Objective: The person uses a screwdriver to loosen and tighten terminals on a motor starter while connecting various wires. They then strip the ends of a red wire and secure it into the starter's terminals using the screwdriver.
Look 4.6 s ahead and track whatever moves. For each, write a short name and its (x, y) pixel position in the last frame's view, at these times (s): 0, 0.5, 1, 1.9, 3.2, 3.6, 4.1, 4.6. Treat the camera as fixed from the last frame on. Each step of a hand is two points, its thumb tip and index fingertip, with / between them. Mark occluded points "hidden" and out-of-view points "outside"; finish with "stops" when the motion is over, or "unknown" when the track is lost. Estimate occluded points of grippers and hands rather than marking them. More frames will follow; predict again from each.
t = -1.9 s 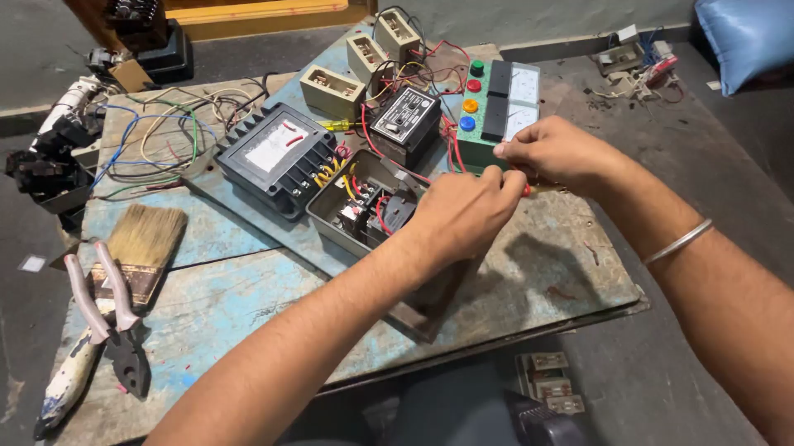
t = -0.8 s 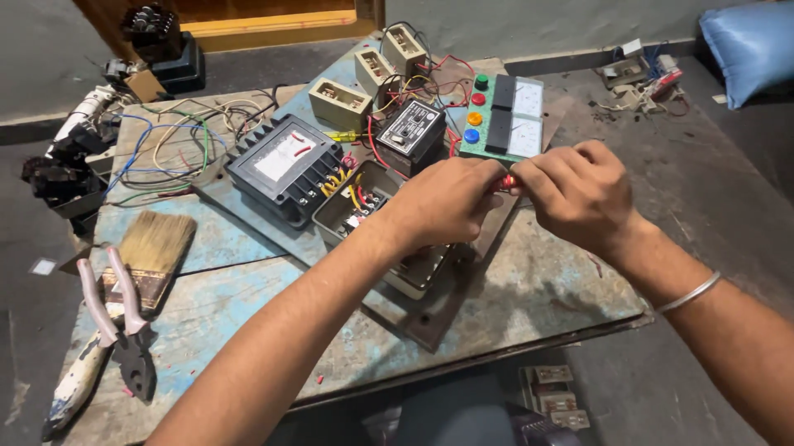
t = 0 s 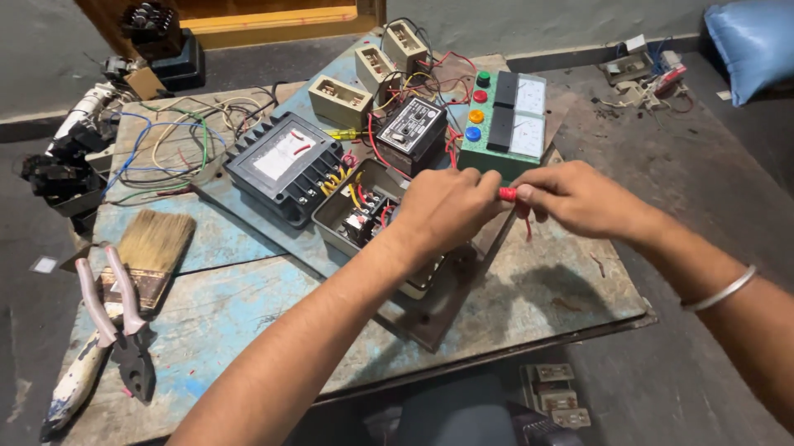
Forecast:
green-handled screwdriver: (501, 193) (488, 188) (485, 186) (479, 183) hidden (476, 174) hidden hidden
red wire with long coil: (511, 195) (488, 189) (498, 208) (472, 179) (499, 206) (479, 168) (476, 176) (500, 186)
left hand: (508, 206)/(482, 194) (509, 199)/(475, 181) (488, 217)/(476, 204) (496, 195)/(495, 175) (468, 202)/(466, 188) (481, 190)/(461, 173) (459, 202)/(463, 174) (476, 183)/(471, 178)
right hand: (521, 191)/(517, 202) (501, 192)/(503, 174) (503, 193)/(511, 220) (503, 188)/(507, 171) (489, 193)/(506, 213) (492, 176)/(501, 160) (490, 166)/(493, 176) (506, 193)/(515, 197)

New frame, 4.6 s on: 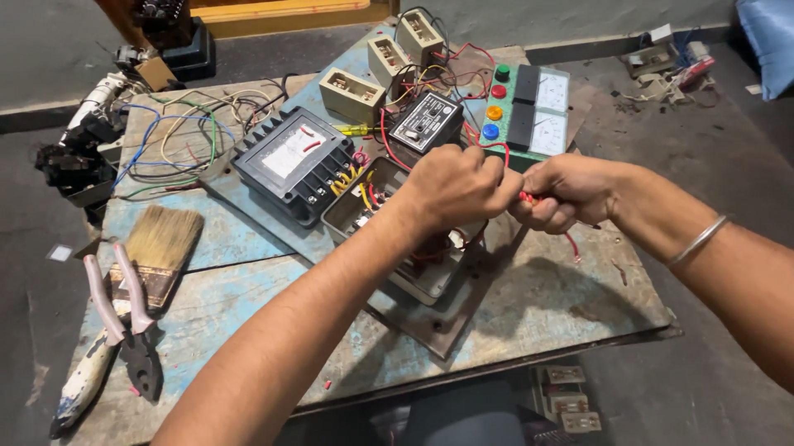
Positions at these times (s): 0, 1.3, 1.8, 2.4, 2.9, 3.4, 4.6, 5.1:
green-handled screwdriver: hidden (246, 275) (278, 278) stops
red wire with long coil: (527, 198) (545, 237) (530, 241) (517, 244) (533, 208) stops
red wire with short coil: hidden (473, 193) (473, 193) (473, 193) (482, 243) (506, 235) (550, 221) (591, 194)
left hand: (495, 186)/(489, 180) (252, 307)/(233, 289) (389, 294)/(387, 280) (397, 251)/(375, 238) (420, 253)/(399, 259) (443, 276)/(418, 283) (515, 250)/(503, 241) (524, 243)/(552, 218)
right hand: (526, 196)/(536, 201) (589, 267)/(592, 254) (566, 277)/(567, 264) (500, 280)/(497, 270) (494, 250)/(488, 253) (541, 213)/(530, 216) (605, 258)/(587, 222) (629, 188)/(630, 187)

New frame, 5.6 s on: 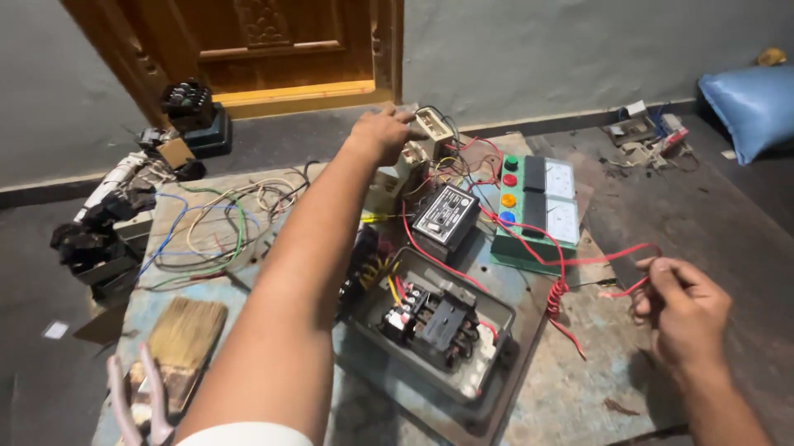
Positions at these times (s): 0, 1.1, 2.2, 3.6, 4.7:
green-handled screwdriver: (295, 353) (295, 353) (380, 323) (523, 328) (554, 279)
red wire with short coil: (602, 259) (585, 261) (610, 337) (652, 314) (649, 336)
left hand: (394, 150)/(428, 139) (395, 159)/(408, 128) (412, 350)/(409, 324) (541, 345)/(553, 363) (539, 306)/(535, 289)
right hand: (658, 263)/(644, 267) (608, 288)/(591, 291) (618, 354)/(594, 320) (662, 340)/(639, 320) (643, 333)/(649, 310)

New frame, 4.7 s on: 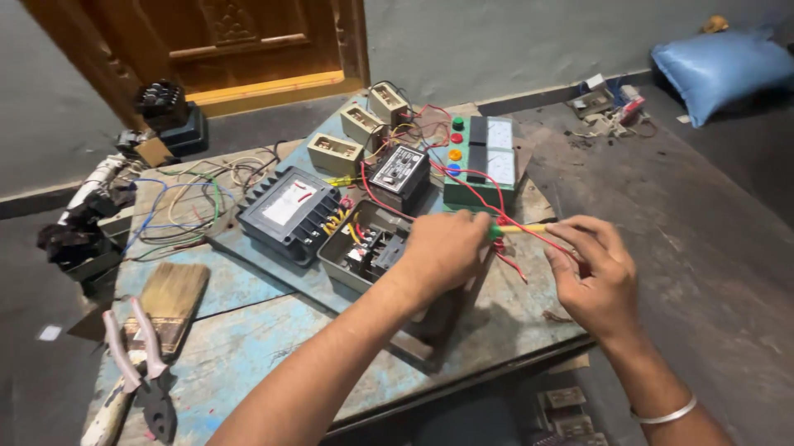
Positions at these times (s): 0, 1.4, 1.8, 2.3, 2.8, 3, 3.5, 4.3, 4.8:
green-handled screwdriver: (500, 229) (498, 208) (514, 205) (506, 218) (514, 190) (522, 200) (489, 187) (488, 220) (502, 176)
red wire with short coil: (531, 233) (479, 184) (501, 211) (492, 207) (505, 197) (510, 206) (474, 175) (499, 212) (489, 181)
left hand: (477, 244)/(474, 231) (491, 203)/(459, 218) (497, 198)/(473, 220) (493, 212)/(471, 224) (498, 183)/(469, 202) (507, 192)/(473, 211) (478, 187)/(448, 198) (473, 204)/(448, 204) (481, 171)/(451, 194)
right hand: (552, 249)/(554, 229) (506, 183)/(521, 178) (499, 263)/(498, 261) (501, 202)/(501, 200) (506, 211)/(516, 213) (509, 229)/(505, 239) (485, 178)/(499, 166) (488, 205)/(488, 201) (498, 180)/(504, 190)

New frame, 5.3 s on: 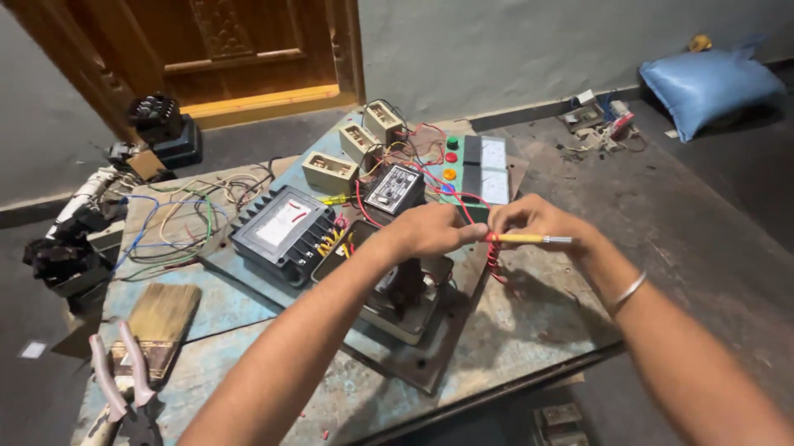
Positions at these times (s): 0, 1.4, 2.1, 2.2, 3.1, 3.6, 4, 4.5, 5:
green-handled screwdriver: (506, 238) (465, 232) (435, 221) (410, 232) (230, 358) (203, 357) stops
red wire with short coil: (493, 237) (476, 234) (496, 213) (514, 202) (485, 268) (500, 281) (492, 277) (485, 268) (481, 273)
left hand: (484, 232)/(453, 244) (447, 254)/(430, 229) (412, 220)/(393, 225) (395, 219)/(375, 243) (236, 371)/(216, 382) (319, 345)/(296, 321) (427, 301)/(432, 290) (455, 308)/(453, 302) (459, 307)/(449, 303)
right hand: (501, 247)/(498, 241) (512, 234)/(507, 240) (537, 211)/(530, 225) (549, 204)/(540, 216) (509, 294)/(509, 298) (499, 293)/(498, 288) (494, 295)/(489, 295) (493, 289)/(488, 290) (486, 293)/(479, 297)

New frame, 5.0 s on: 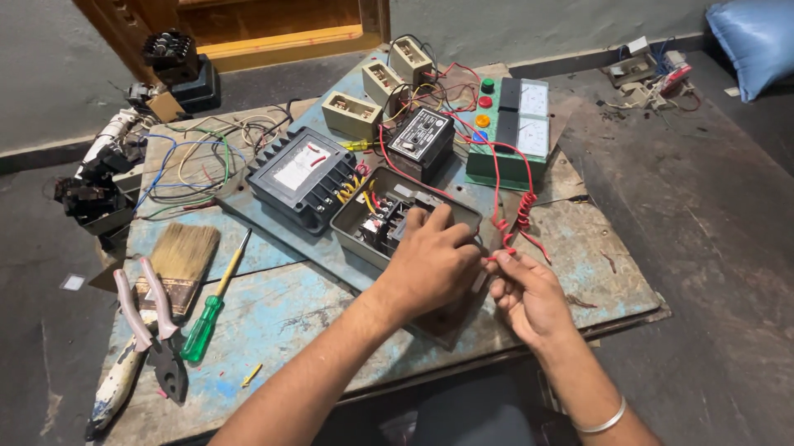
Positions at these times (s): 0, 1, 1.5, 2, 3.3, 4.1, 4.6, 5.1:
red wire with short coil: (504, 233) (505, 239) (486, 221) (484, 225) (482, 222) (476, 176) (459, 226) (440, 236)
left hand: (478, 267)/(467, 262) (437, 258)/(441, 239) (436, 257)/(447, 242) (442, 261)/(452, 244) (441, 258)/(438, 248) (418, 241)/(419, 226) (414, 242)/(418, 228) (412, 235)/(415, 221)
right hand: (507, 255)/(499, 259) (491, 266)/(491, 257) (475, 253)/(475, 243) (485, 255)/(483, 246) (481, 248)/(478, 233) (451, 233)/(448, 233) (460, 224)/(454, 217) (448, 245)/(450, 232)

